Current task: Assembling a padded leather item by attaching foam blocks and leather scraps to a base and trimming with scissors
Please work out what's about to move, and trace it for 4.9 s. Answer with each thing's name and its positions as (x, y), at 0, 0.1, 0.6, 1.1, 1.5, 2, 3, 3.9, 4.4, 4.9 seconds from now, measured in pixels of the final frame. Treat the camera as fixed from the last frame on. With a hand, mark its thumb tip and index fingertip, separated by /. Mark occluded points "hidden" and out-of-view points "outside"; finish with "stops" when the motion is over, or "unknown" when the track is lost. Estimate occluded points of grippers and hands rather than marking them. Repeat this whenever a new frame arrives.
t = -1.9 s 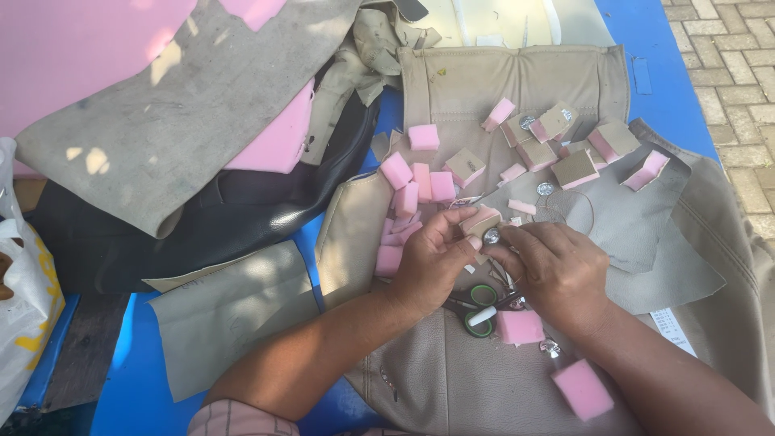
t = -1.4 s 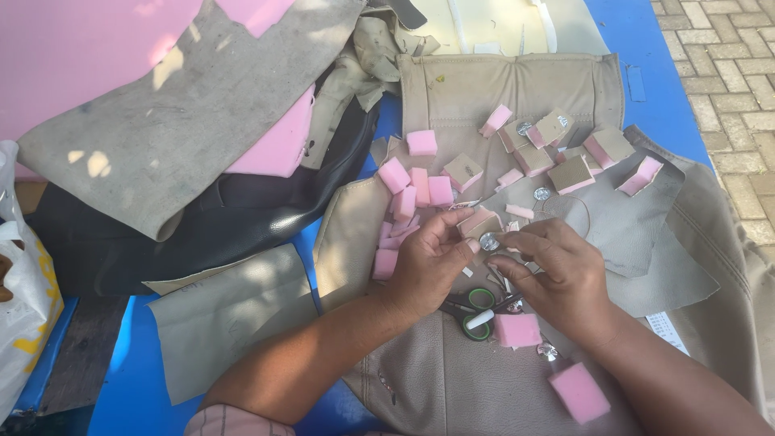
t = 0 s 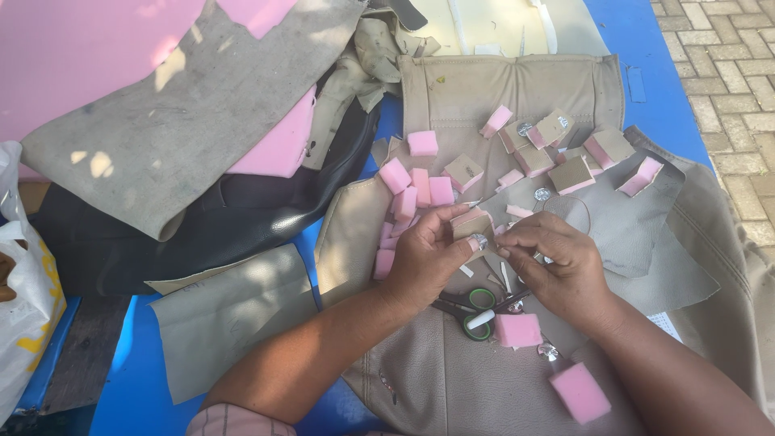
leather-topped pink foam block with metal button: (471, 226) (463, 230) (451, 215) (447, 210) (449, 223) (416, 221) (393, 207) (417, 234) (423, 237) (425, 240)
black and green scissors: (463, 310) (463, 310) (463, 310) (463, 310) (451, 323) (466, 292) (462, 282) stops
left hand: (473, 243)/(467, 207) (464, 239)/(457, 203) (449, 220)/(446, 186) (446, 212)/(446, 181) (449, 223)/(442, 187) (420, 226)/(412, 190) (389, 214)/(381, 183) (426, 250)/(416, 208) (426, 254)/(419, 213) (428, 256)/(422, 214)
right hand: (503, 244)/(498, 238) (512, 238)/(504, 231) (544, 232)/(534, 235) (547, 239)/(542, 232) (470, 312)/(467, 301) (505, 296)/(506, 282) (482, 340)/(478, 329) (459, 327)/(464, 313) (459, 328)/(465, 317) (462, 319)/(472, 326)

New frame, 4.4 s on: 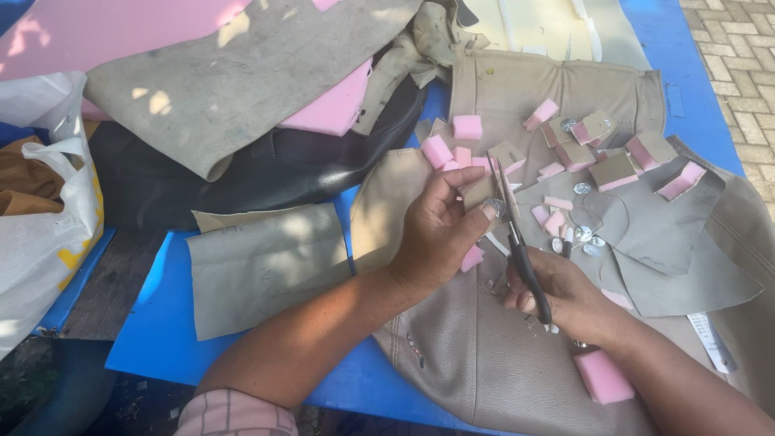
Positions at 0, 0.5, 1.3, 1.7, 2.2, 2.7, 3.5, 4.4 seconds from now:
leather-topped pink foam block with metal button: (482, 194) (482, 199) (488, 252) (493, 274) (490, 267) (517, 238) (499, 220) (586, 115)
black and green scissors: (517, 242) (517, 242) (525, 267) (529, 283) (609, 225) (603, 225) (543, 251) (530, 243)
left hand: (484, 209)/(479, 171) (484, 214)/(480, 174) (490, 253)/(520, 233) (505, 274)/(517, 259) (490, 262)/(515, 229) (526, 251)/(518, 226) (512, 226)/(508, 212) (500, 218)/(506, 214)
right hand: (506, 292)/(505, 290) (508, 285)/(513, 298) (575, 326)/(551, 333) (586, 347)/(529, 338) (566, 291)/(543, 265) (523, 253)/(550, 240) (557, 266)/(568, 257) (596, 118)/(605, 110)

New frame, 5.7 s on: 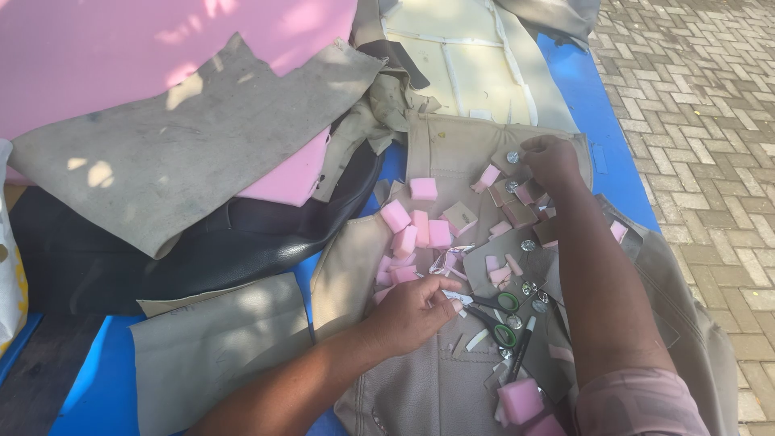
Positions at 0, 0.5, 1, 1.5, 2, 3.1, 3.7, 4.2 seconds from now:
leather-topped pink foam block: (585, 209) (585, 209) (585, 209) (585, 209) (557, 209) (424, 207) stops
left hand: (453, 302)/(458, 287) (453, 300)/(460, 283) (460, 313)/(468, 292) (442, 281)/(451, 263) (391, 230)/(401, 222) (405, 239)/(413, 231) (409, 240)/(415, 231) (408, 245)/(411, 231)
right hand: (525, 162)/(523, 151) (526, 201)/(524, 177) (487, 223)/(485, 203) (552, 235)/(546, 209) (561, 228)/(561, 197) (505, 183)/(524, 163) (479, 176)/(473, 166) (429, 257)/(430, 238)

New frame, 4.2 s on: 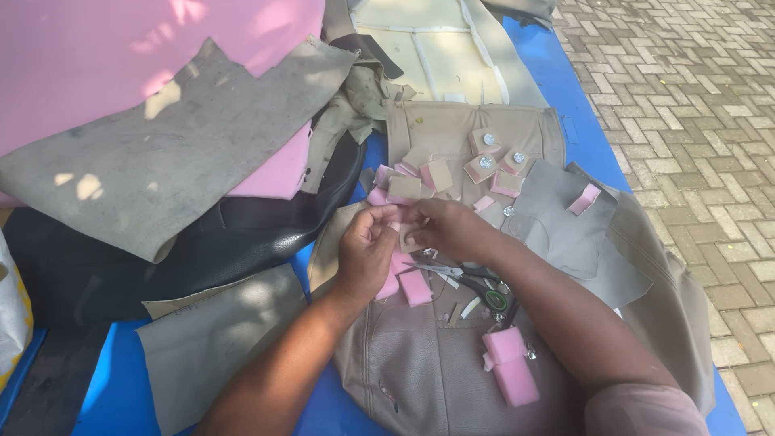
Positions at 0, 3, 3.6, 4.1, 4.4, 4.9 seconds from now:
shiny metal button: (509, 211) hidden (483, 246) (488, 269) (480, 267) (484, 277)
grey leather scrap: (563, 220) (578, 202) (546, 215) stops
left hand: (393, 227)/(395, 214) outside (476, 270)/(470, 242) (483, 275)/(482, 260) (482, 269)/(479, 259) (483, 275)/(481, 268)
right hand: (415, 237)/(414, 220) (508, 205)/(500, 197) (489, 245)/(481, 234) (489, 256)/(489, 251) (497, 244)/(498, 237) (509, 258)/(503, 236)

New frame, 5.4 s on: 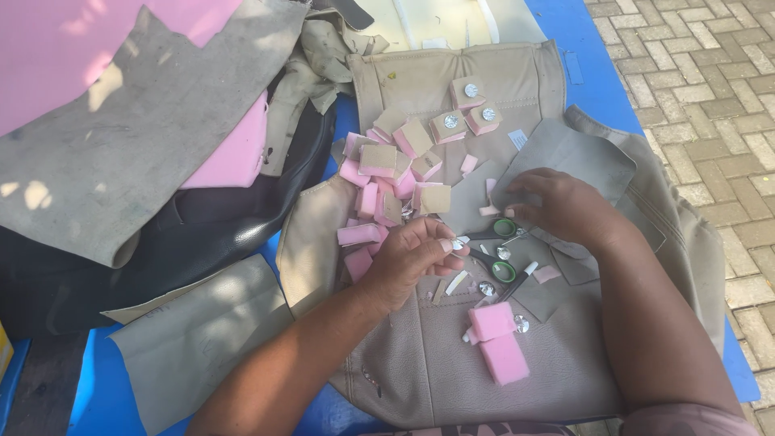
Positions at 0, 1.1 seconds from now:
shiny metal button: (459, 243) (441, 225)
left hand: (449, 245)/(453, 238) (438, 226)/(435, 221)
right hand: (512, 208)/(508, 191) (526, 223)/(517, 222)

